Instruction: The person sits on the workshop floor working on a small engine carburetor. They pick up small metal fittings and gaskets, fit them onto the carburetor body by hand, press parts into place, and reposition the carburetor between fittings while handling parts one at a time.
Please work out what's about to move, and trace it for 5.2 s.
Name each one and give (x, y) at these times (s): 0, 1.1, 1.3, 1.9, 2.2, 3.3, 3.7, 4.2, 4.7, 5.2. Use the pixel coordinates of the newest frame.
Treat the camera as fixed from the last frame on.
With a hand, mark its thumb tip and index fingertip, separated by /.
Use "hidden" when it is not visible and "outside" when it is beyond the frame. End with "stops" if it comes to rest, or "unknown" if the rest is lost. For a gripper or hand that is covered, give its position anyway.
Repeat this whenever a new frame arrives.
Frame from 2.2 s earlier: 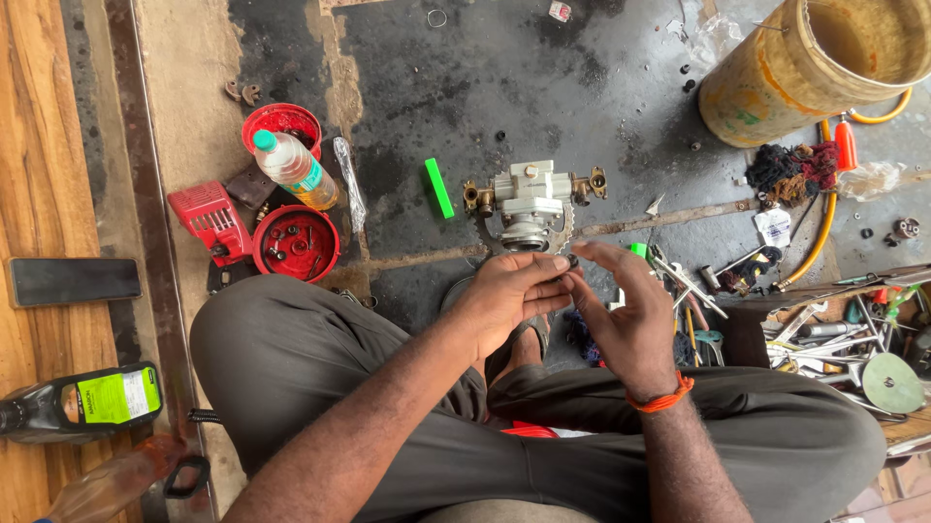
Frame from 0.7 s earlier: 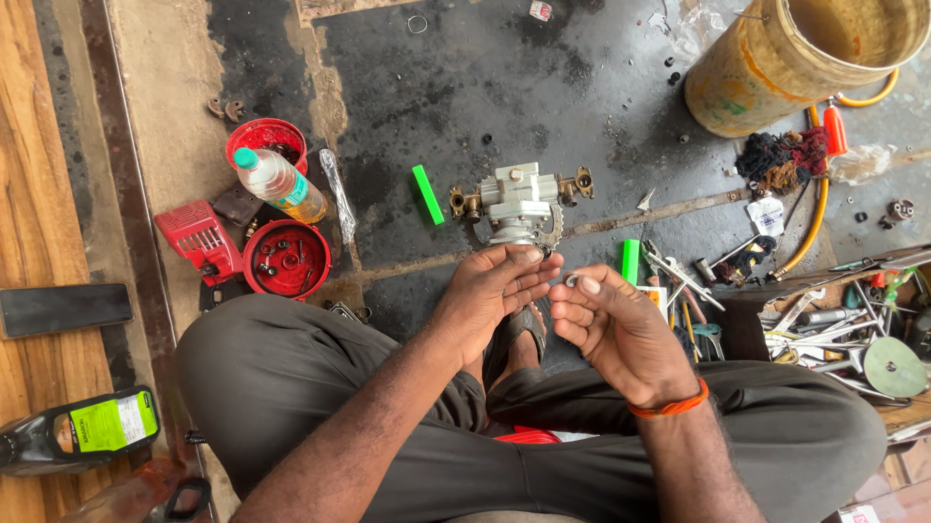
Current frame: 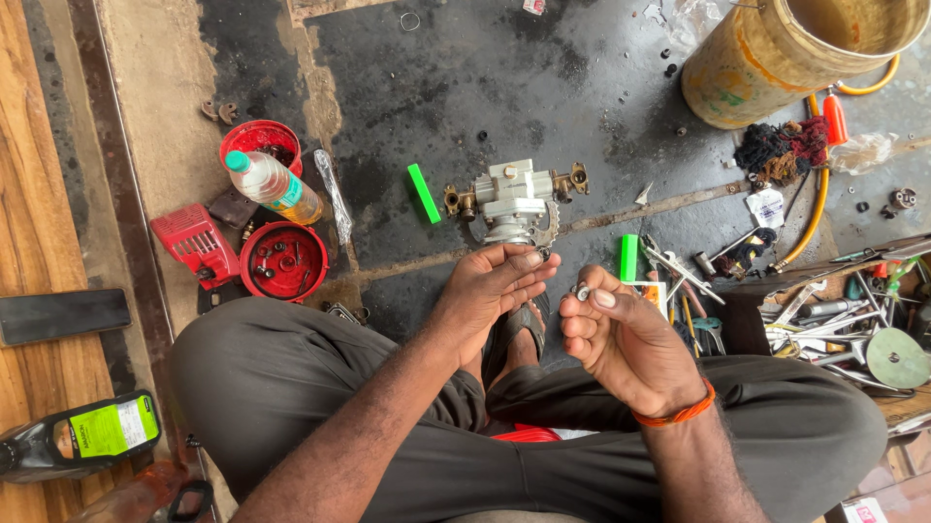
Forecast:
small metal fitting with black ring: (582, 292) (561, 265) (562, 264) (549, 257) (544, 253) (537, 259) (531, 254) hidden hidden hidden
left hand: (532, 254)/(541, 257) (541, 265)/(553, 267) (541, 262)/(557, 265) (531, 254)/(549, 263) (526, 247)/(551, 256) (526, 261)/(538, 270) (518, 255)/(531, 267) (524, 264)/(547, 267) (420, 237)/(428, 241) (394, 199)/(402, 214)
right hand: (604, 294)/(591, 284) (563, 283)/(565, 258) (563, 282)/(565, 258) (560, 284)/(567, 259) (516, 308)/(521, 281) (547, 282)/(545, 262) (534, 285)/(538, 264) (544, 285)/(544, 276) (702, 321)/(767, 283) (848, 462)/(881, 478)

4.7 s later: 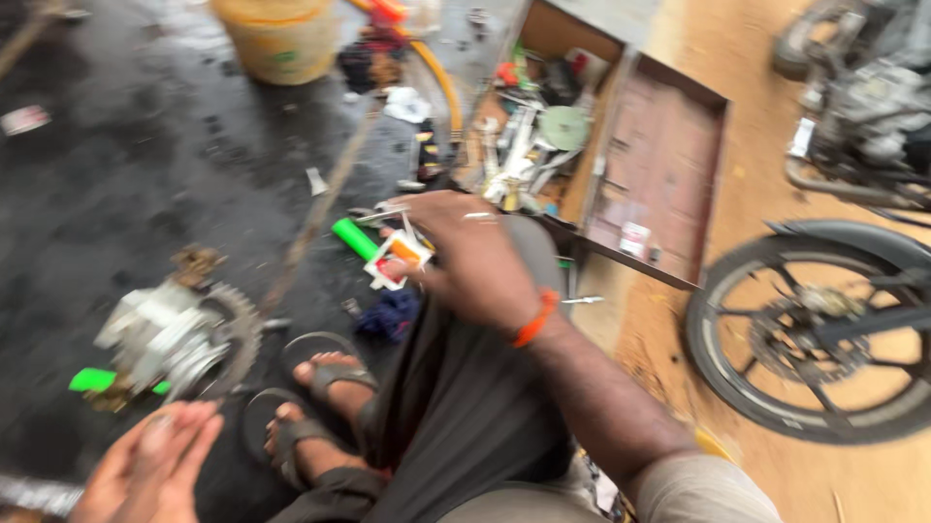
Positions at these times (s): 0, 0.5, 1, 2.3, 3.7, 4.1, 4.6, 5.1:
small clear plastic packet with red and white label: (634, 238) (634, 238) (628, 235) (253, 382) (269, 365) (274, 356) (308, 366) (263, 371)
left hand: (155, 430)/(176, 418) (109, 413)/(138, 412) (202, 431)/(218, 413) (243, 383)/(260, 365) (241, 380)/(271, 370) (240, 379)/(273, 372) (235, 382)/(268, 381) (268, 369)/(276, 348)
right hand: (391, 277)/(398, 206) (607, 214)/(628, 203) (616, 245)/(626, 227) (300, 328)/(306, 330) (297, 306)/(309, 333) (317, 303)/(331, 326) (302, 306)/(327, 328) (314, 337)/(307, 340)

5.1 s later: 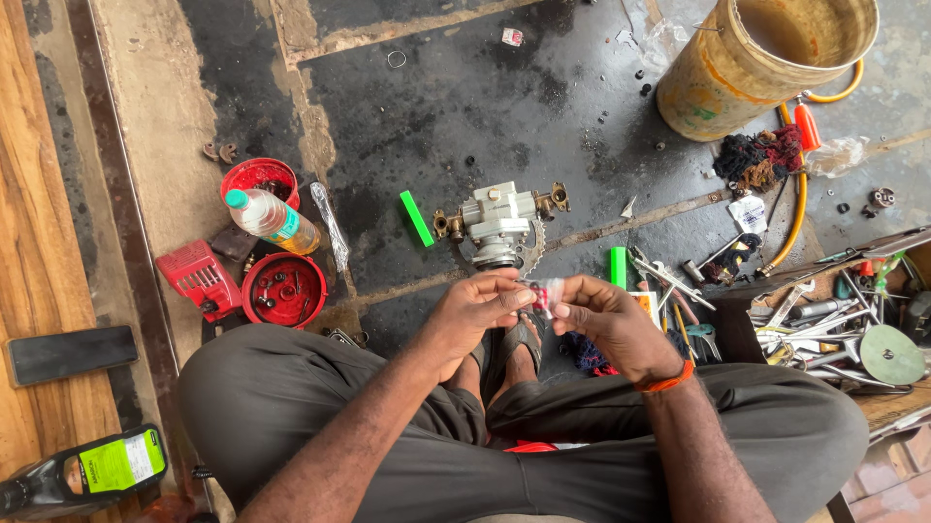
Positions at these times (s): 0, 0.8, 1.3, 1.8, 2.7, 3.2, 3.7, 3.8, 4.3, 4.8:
small clear plastic packet with red and white label: (543, 296) (536, 299) (544, 299) (522, 317) hidden hidden hidden hidden (512, 310) (534, 312)
left hand: (526, 296)/(530, 287) (504, 281)/(518, 285) (522, 294)/(528, 303) (525, 280)/(514, 275) (532, 290)/(524, 278) (514, 273)/(515, 272) (509, 271)/(503, 268) (507, 272)/(498, 267) (507, 270)/(506, 268) (527, 290)/(529, 290)
right hand: (564, 306)/(552, 302) (555, 297)/(547, 290) (565, 281)/(569, 314) (536, 317)/(530, 310) (566, 292)/(571, 296) (564, 281)/(560, 290) (562, 286)/(553, 283) (536, 307)/(524, 299) (520, 318)/(511, 302) (545, 301)/(526, 288)

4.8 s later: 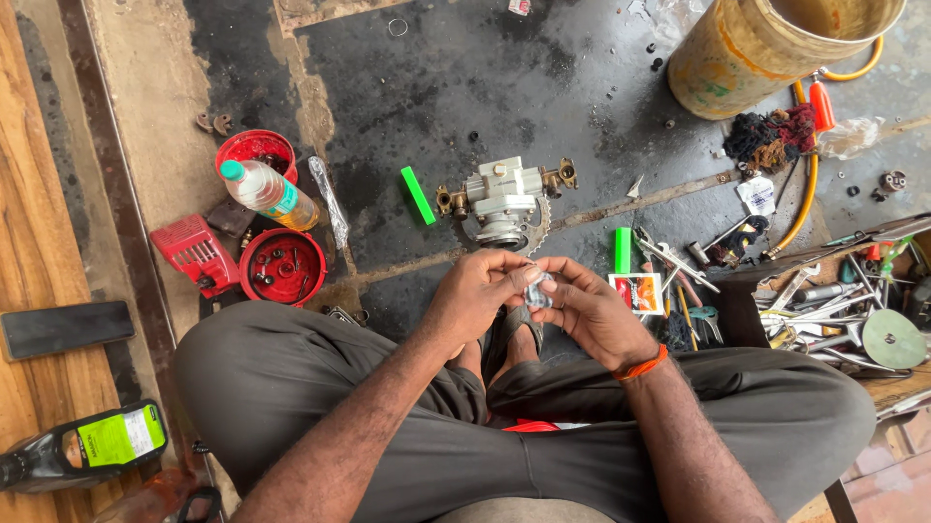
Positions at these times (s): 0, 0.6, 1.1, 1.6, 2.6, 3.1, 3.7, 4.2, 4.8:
small clear plastic packet with red and white label: (537, 292) (535, 288) (539, 292) (544, 297) (625, 163) (661, 90) stops
round black and steel valve fitting: hidden hidden hidden hidden hidden hidden hidden (817, 459) (870, 390)
left hand: (532, 269)/(533, 270) (520, 264)/(526, 274) (520, 263)/(529, 275) (523, 267)/(528, 279) (519, 272)/(521, 273) (447, 265)/(451, 264) (435, 261)/(437, 262) (440, 263)/(443, 268) (493, 284)/(495, 288)
right hand: (549, 280)/(530, 267) (556, 289)/(535, 273) (546, 288)/(527, 272) (552, 266)/(527, 278) (662, 225)/(654, 213) (927, 311)/(913, 307) (814, 448)/(824, 447) (807, 457)/(829, 448) (891, 406)/(887, 387)

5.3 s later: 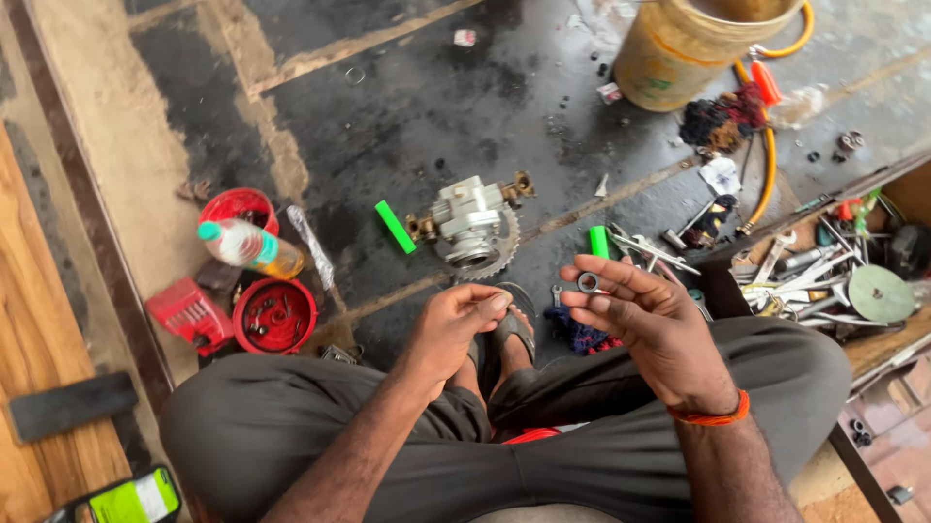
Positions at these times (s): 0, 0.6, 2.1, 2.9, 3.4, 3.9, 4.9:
round black and steel valve fitting: (588, 282) (539, 285) (524, 308) (525, 294) (530, 303) (533, 311) hidden
left hand: (500, 300)/(506, 298) (505, 302)/(518, 304) (523, 319)/(522, 303) (527, 304)/(517, 295) (511, 298)/(536, 314) (517, 305)/(538, 316) (461, 234)/(387, 241)
right hand: (601, 302)/(580, 265) (556, 287)/(534, 278) (540, 319)/(532, 310) (529, 309)/(530, 298) (523, 321)/(524, 286) (528, 325)/(535, 299) (534, 187)/(529, 170)

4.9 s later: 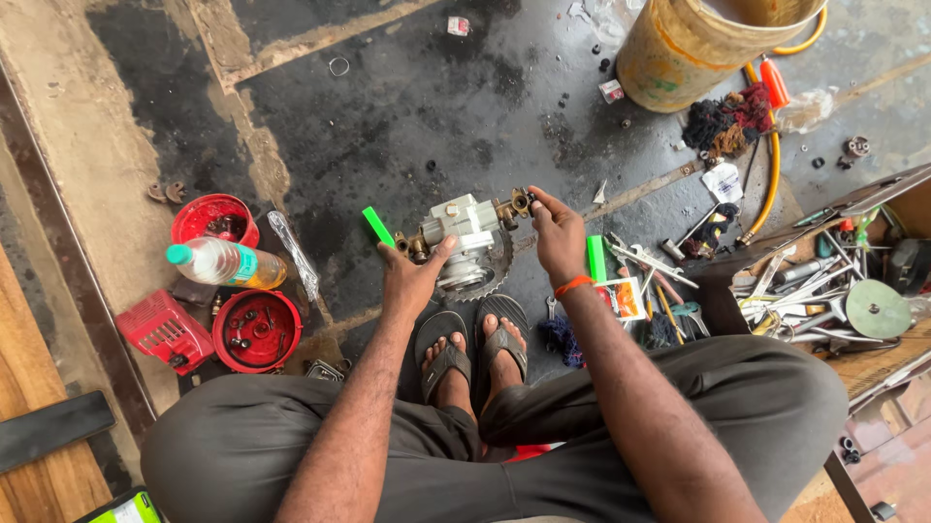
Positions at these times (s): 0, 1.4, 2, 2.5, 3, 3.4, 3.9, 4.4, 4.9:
left hand: (453, 243)/(375, 246) (446, 249)/(391, 249) (449, 252)/(383, 250) (452, 251)/(385, 250) (453, 246)/(391, 244) (459, 241)/(386, 246) (528, 240)/(505, 175) (528, 225)/(530, 211) (515, 209)/(520, 208)
right hand: (530, 196)/(525, 176) (527, 191)/(512, 201) (529, 193)/(504, 193) (532, 193)/(508, 194) (533, 191)/(509, 192) (532, 192)/(523, 202) (528, 186)/(510, 177) (613, 185)/(594, 188) (725, 407)/(702, 381)

